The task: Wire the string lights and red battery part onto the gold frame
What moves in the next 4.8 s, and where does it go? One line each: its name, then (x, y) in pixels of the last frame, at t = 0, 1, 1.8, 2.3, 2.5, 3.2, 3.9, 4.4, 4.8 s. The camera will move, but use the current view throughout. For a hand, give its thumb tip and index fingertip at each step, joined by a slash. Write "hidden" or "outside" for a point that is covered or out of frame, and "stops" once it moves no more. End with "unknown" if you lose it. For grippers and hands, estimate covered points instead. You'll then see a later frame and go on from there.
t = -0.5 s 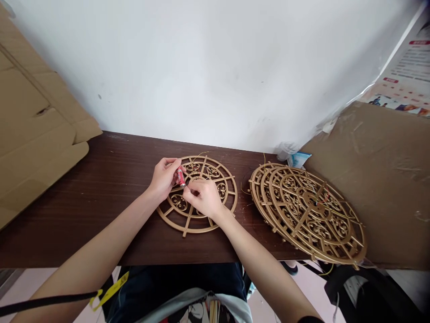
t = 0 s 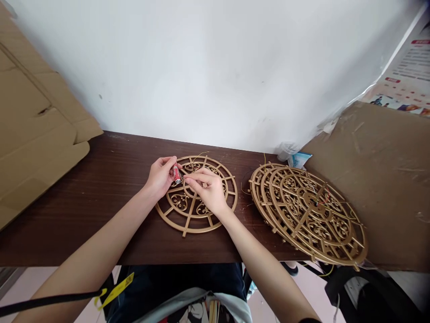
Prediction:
right hand: (186, 180)/(183, 179) (190, 180)/(190, 179) (199, 176)/(198, 175) (188, 181)/(189, 182) (183, 186)/(185, 186) (184, 185)/(185, 187) (182, 186)/(186, 187) (182, 186)/(185, 184) (180, 189)/(177, 181)

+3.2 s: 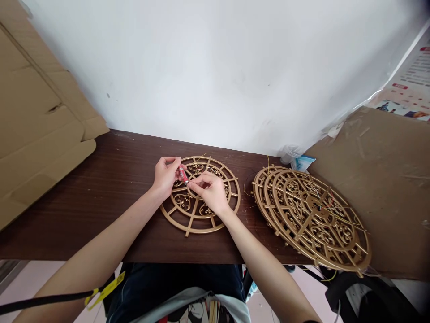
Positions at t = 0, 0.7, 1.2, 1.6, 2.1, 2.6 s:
right hand: (188, 184)/(189, 186) (186, 185)/(190, 186) (186, 185)/(189, 183) (184, 188)/(181, 180) stops

